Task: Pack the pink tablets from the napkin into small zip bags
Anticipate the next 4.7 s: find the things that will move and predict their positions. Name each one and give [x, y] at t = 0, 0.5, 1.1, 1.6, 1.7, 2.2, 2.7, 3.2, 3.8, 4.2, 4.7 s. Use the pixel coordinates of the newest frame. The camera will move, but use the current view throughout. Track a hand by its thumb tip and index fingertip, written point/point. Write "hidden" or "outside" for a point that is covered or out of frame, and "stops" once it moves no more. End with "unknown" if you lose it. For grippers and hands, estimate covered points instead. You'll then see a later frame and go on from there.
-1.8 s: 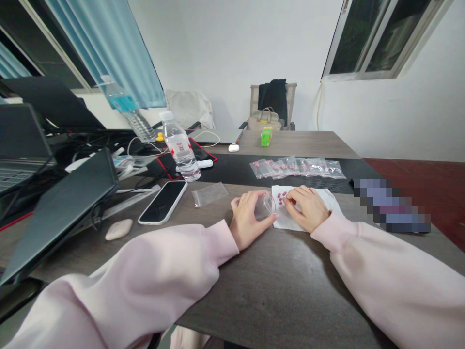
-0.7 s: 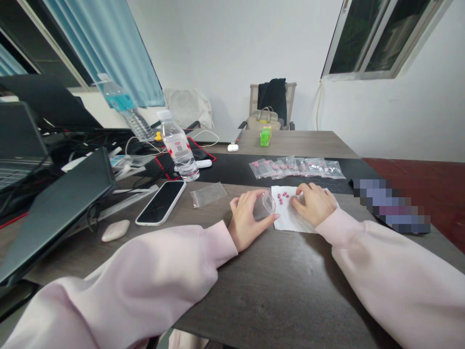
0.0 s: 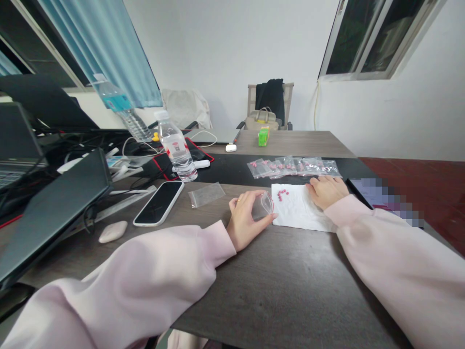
small clear zip bag: [262, 206] [263, 205] [262, 206] [265, 219] [265, 218] [269, 218] [267, 221] [269, 230] [271, 234] stops
pink tablet: hidden [303, 173] [271, 212] hidden hidden hidden hidden hidden hidden hidden hidden
left hand: [274, 216]/[267, 198] [275, 217]/[267, 198] [275, 216]/[266, 195] [267, 199]/[264, 198] [267, 198]/[263, 199] [264, 195]/[262, 204] [264, 197]/[263, 206] [272, 203]/[269, 216] [274, 205]/[271, 216] stops
right hand: [308, 185]/[312, 187] [304, 175]/[305, 175] [273, 212]/[278, 215] [282, 197]/[284, 207] [282, 197]/[283, 207] [282, 200]/[284, 208] [278, 204]/[283, 213] [275, 212]/[281, 221] [278, 211]/[285, 225] [276, 212]/[281, 223] [276, 214]/[279, 223]

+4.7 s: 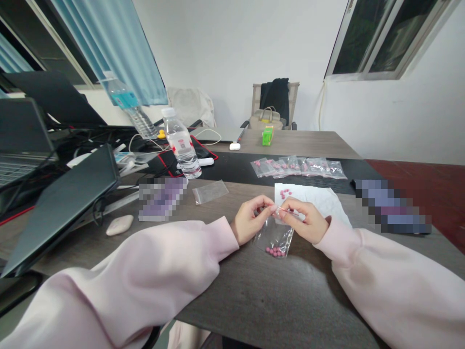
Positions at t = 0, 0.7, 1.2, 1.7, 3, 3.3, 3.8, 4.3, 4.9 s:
small clear zip bag: [275, 234] [277, 233] [274, 228] [273, 224] [252, 167] stops
small clear zip bag: [211, 192] [211, 192] [211, 192] [211, 192] [211, 192] [222, 189] [223, 188] [279, 174] [285, 196]
left hand: [278, 207]/[275, 213] [279, 209]/[276, 212] [278, 203]/[274, 209] [275, 198]/[268, 207] unknown
right hand: [279, 212]/[282, 221] [279, 211]/[282, 220] [279, 209]/[286, 222] [282, 207]/[303, 224] [288, 193]/[294, 211] [288, 194]/[293, 210] [283, 198]/[294, 212] [282, 199]/[276, 207] [279, 203]/[283, 216]

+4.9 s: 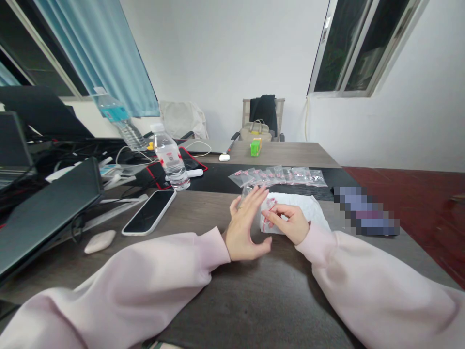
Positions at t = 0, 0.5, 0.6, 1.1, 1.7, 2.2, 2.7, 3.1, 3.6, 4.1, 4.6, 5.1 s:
small clear zip bag: [259, 207] [256, 215] [257, 215] [254, 210] [251, 203] [253, 210] [245, 199] [253, 211] [252, 208] [250, 204] [253, 210] [250, 202]
left hand: [268, 236]/[268, 192] [270, 226]/[263, 201] [272, 230]/[264, 201] [269, 222]/[260, 200] [257, 206]/[255, 198] [270, 222]/[260, 203] [253, 202]/[249, 191] [269, 218]/[263, 204] [264, 212]/[262, 202] [262, 209]/[257, 197] [268, 221]/[263, 200] [264, 209]/[258, 190]
right hand: [262, 212]/[268, 225] [266, 217]/[266, 224] [264, 219]/[266, 225] [272, 203]/[272, 212] [273, 210]/[269, 205] [273, 206]/[271, 206] [274, 208]/[268, 205] [277, 209]/[270, 206] [271, 207]/[265, 203] [273, 212]/[263, 210] [270, 211]/[269, 213] [273, 203]/[272, 204]

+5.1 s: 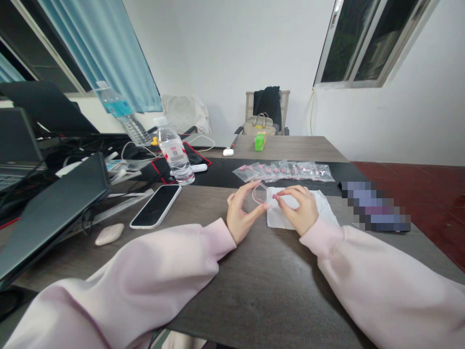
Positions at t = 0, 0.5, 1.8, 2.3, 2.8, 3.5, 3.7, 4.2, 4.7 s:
left hand: [269, 203]/[263, 184] [273, 210]/[266, 194] [275, 214]/[268, 197] [268, 202]/[263, 191] [270, 205]/[263, 193] [265, 202]/[263, 193] [273, 214]/[266, 198] stops
right hand: [278, 197]/[277, 199] [278, 199]/[270, 195] [273, 202]/[270, 201] [273, 210]/[263, 206] [276, 208]/[270, 209] [275, 206]/[269, 207] [276, 200]/[271, 198] [280, 203]/[272, 196] [281, 205]/[274, 202]

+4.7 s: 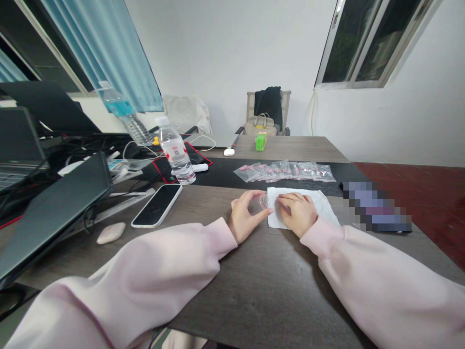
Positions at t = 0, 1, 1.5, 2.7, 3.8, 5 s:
pink tablet: [278, 197] [279, 194] [270, 202] hidden hidden hidden
left hand: [273, 210]/[266, 197] [277, 216]/[268, 196] [275, 212]/[267, 196] [276, 213]/[267, 194] [278, 217]/[271, 197] [266, 203]/[267, 206]

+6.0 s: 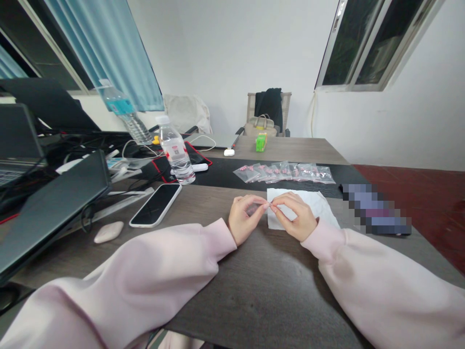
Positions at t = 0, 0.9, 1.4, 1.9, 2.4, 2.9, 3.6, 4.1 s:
small clear zip bag: [260, 207] [261, 207] [261, 207] [261, 209] [261, 209] [260, 207] [237, 174] [239, 172]
left hand: [267, 204]/[268, 206] [267, 204]/[268, 208] [268, 205]/[270, 210] [270, 207]/[268, 210] [269, 205]/[269, 211] [264, 199]/[264, 202] [245, 182]/[248, 180] [247, 185]/[253, 180]
right hand: [274, 208]/[272, 211] [275, 207]/[272, 209] [275, 208]/[273, 211] [272, 207]/[279, 216] [271, 206]/[285, 219] [271, 204]/[285, 218] [275, 202]/[282, 217] [273, 205]/[279, 217]

